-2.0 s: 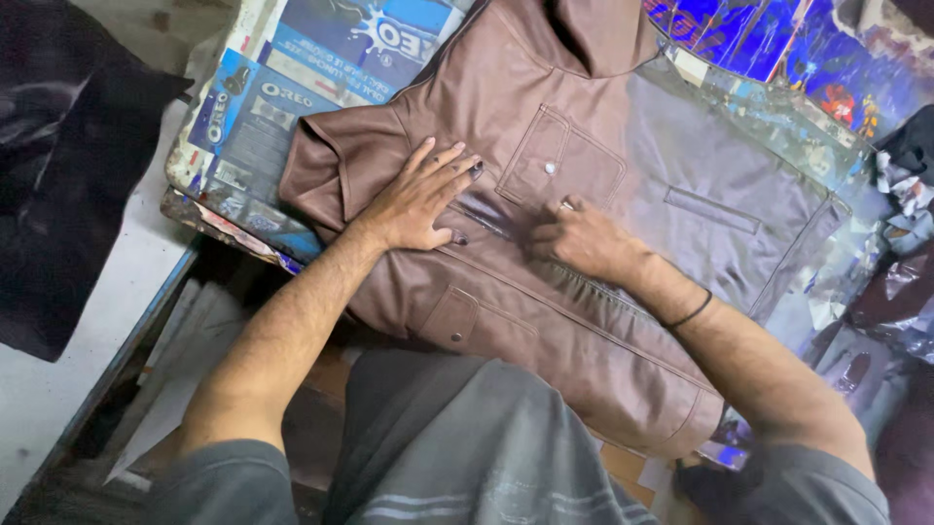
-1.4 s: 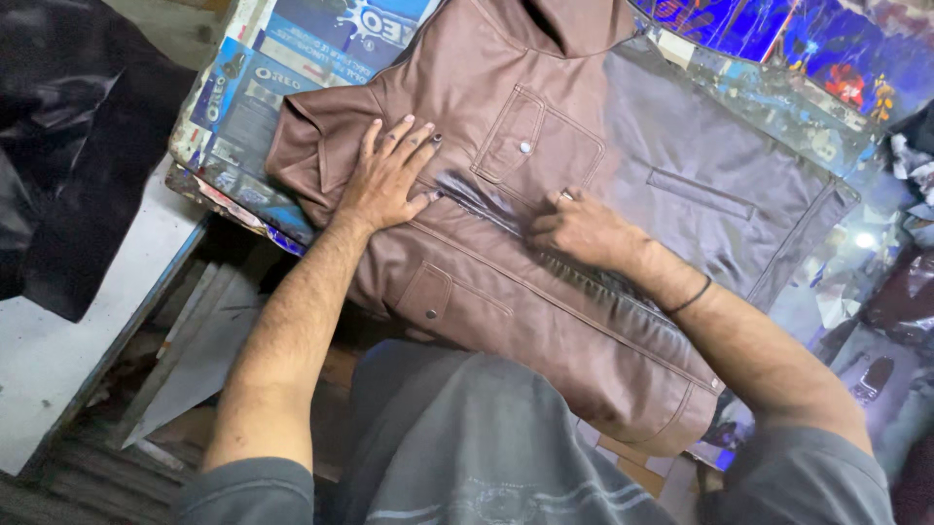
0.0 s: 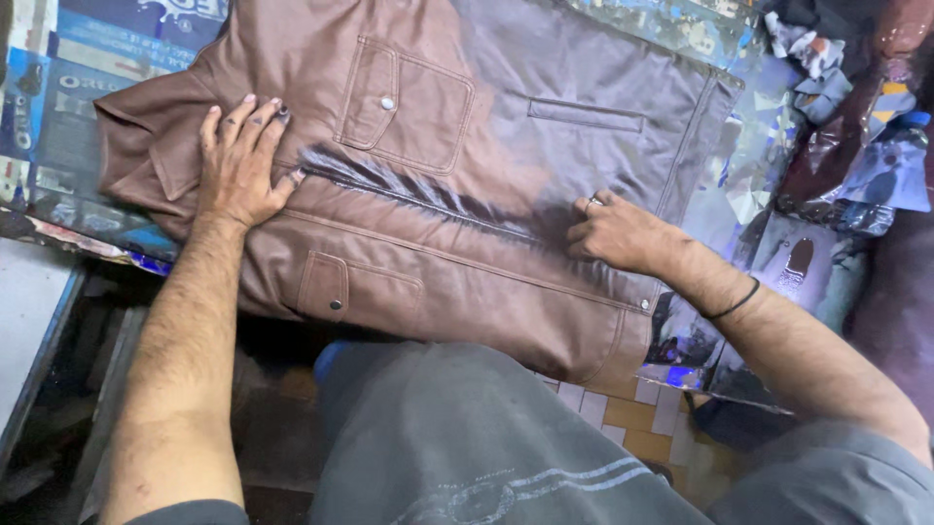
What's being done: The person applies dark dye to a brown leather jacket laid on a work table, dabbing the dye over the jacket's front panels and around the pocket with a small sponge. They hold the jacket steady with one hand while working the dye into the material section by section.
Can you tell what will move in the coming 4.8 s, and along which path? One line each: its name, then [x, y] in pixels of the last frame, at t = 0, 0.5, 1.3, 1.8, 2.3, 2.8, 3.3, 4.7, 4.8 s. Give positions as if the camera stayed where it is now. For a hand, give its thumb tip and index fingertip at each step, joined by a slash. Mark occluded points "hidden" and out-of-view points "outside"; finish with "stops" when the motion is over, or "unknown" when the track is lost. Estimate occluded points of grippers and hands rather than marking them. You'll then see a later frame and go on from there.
small dark sponge: [563, 227] [584, 236] [757, 291] [821, 307] [827, 291] [750, 310] [504, 202] [503, 167] [517, 151]
right hand: [593, 251]/[583, 253] [607, 259]/[591, 258] [760, 311]/[762, 293] [819, 299]/[850, 292] [815, 289]/[847, 278] [755, 301]/[779, 291] [517, 233]/[507, 209] [499, 197]/[488, 171] [515, 185]/[501, 157]

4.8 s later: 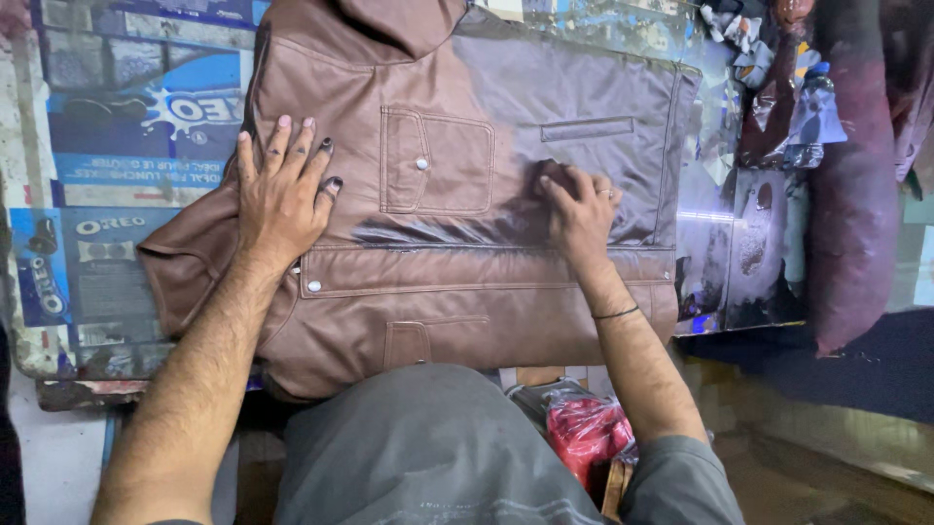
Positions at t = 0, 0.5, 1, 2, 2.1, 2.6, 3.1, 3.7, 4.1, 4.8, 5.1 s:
small dark sponge: [549, 178] [598, 176] [535, 196] [517, 130] [507, 132] [505, 141] [508, 172] [479, 111] [473, 107] [499, 152] [497, 195]
right hand: [552, 208]/[537, 187] [589, 195]/[580, 175] [549, 206]/[535, 193] [524, 151]/[514, 139] [517, 147]/[505, 135] [519, 152]/[504, 140] [525, 191]/[513, 176] [494, 128]/[479, 122] [482, 125]/[468, 112] [510, 163]/[499, 153] [505, 211]/[493, 193]

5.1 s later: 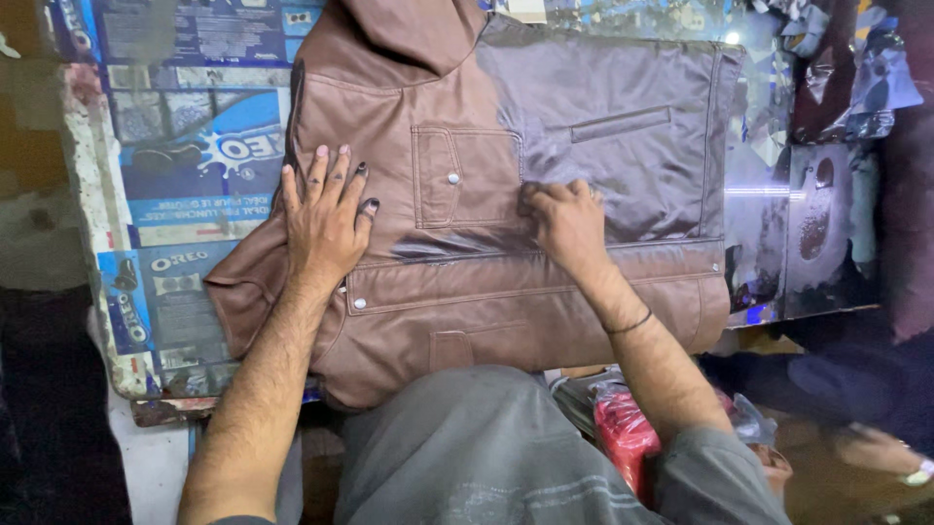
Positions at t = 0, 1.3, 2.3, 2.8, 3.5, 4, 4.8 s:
brown leather jacket: [521, 229] [521, 229] [518, 226] [520, 221] [506, 229] [507, 215] [517, 229]
small dark sponge: [531, 200] [485, 231] [542, 237] [503, 137] [487, 138] [487, 140] [503, 247]
left hand: [372, 207]/[361, 174] [372, 208]/[362, 175] [451, 218]/[453, 182] [462, 186]/[448, 140] [456, 191]/[440, 179] [431, 180]/[427, 144] [401, 195]/[402, 173]
right hand: [540, 215]/[528, 199] [488, 241]/[490, 228] [526, 239]/[536, 224] [545, 123]/[518, 107] [508, 118]/[517, 98] [510, 120]/[515, 105] [499, 248]/[513, 233]

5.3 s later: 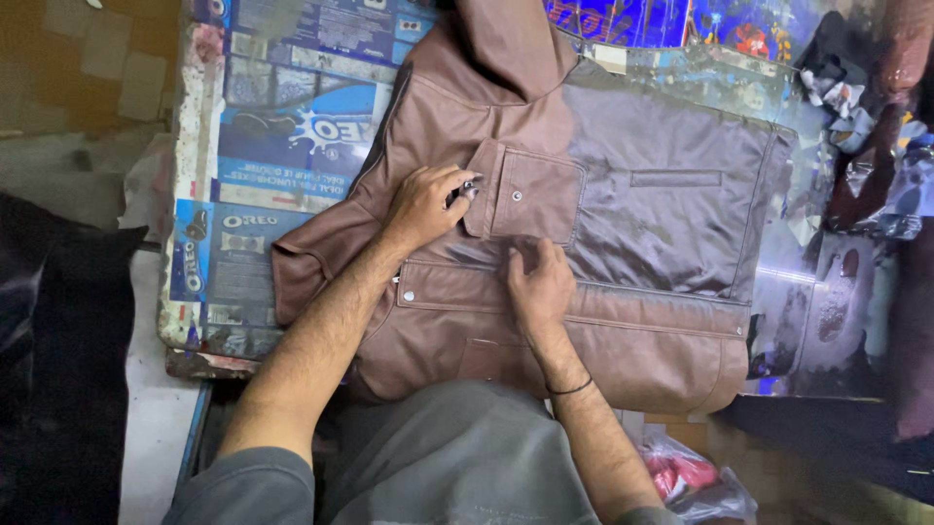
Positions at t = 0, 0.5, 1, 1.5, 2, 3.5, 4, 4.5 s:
small dark sponge: [525, 254] [510, 247] [564, 256] [524, 244] [512, 264] [604, 283] [680, 258] [605, 259]
right hand: [512, 249]/[522, 240] [503, 249]/[516, 237] [551, 258]/[563, 247] [515, 257]/[511, 243] [521, 293]/[503, 269] [609, 297]/[599, 278] [665, 275]/[663, 258] [611, 283]/[601, 262]

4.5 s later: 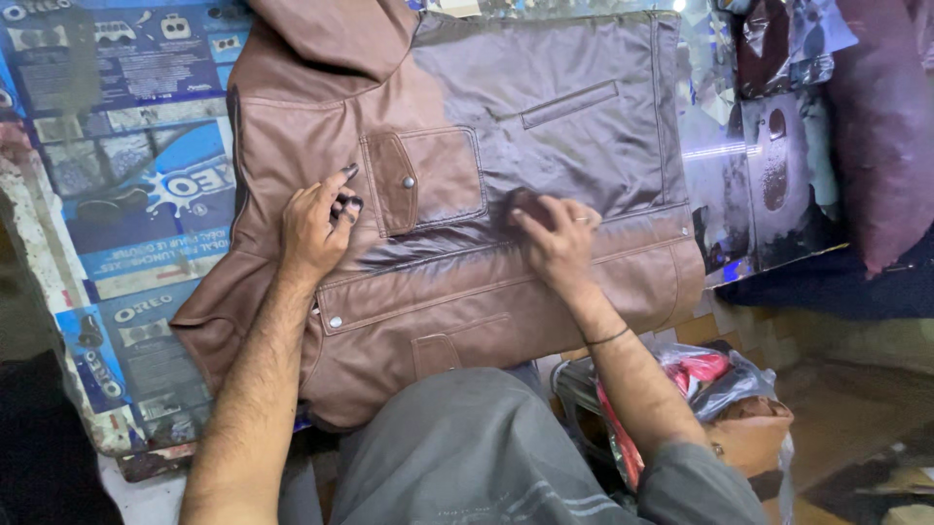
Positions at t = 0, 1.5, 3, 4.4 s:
small dark sponge: [525, 209] [516, 163] [647, 156] [784, 142]
right hand: [540, 230]/[521, 213] [529, 179]/[518, 166] [638, 167]/[634, 155] [777, 150]/[791, 134]

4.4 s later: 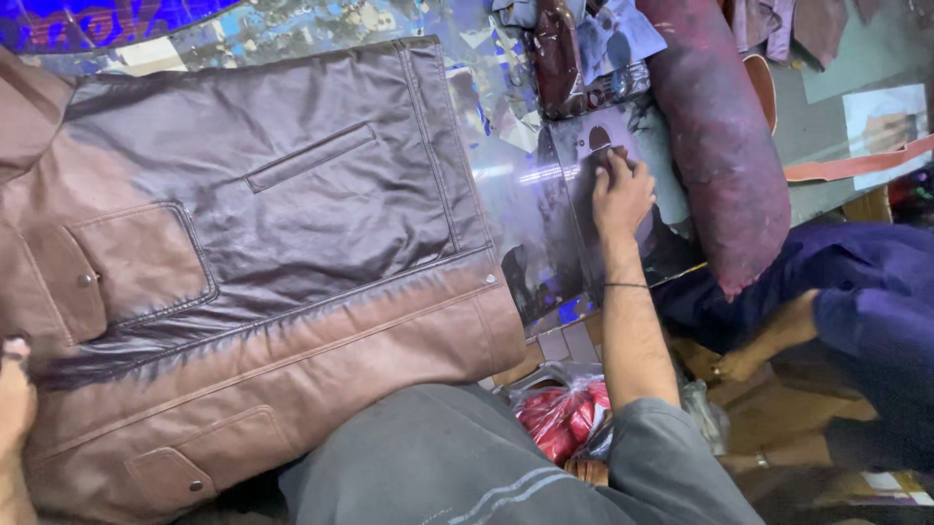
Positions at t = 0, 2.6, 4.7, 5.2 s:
brown leather jacket: [219, 299] [219, 299] [219, 299] [230, 321]
small dark sponge: [607, 160] [430, 340] [473, 349] [477, 326]
right hand: [602, 170]/[613, 151] [460, 325]/[447, 298] [503, 339]/[485, 308] [498, 319]/[473, 287]

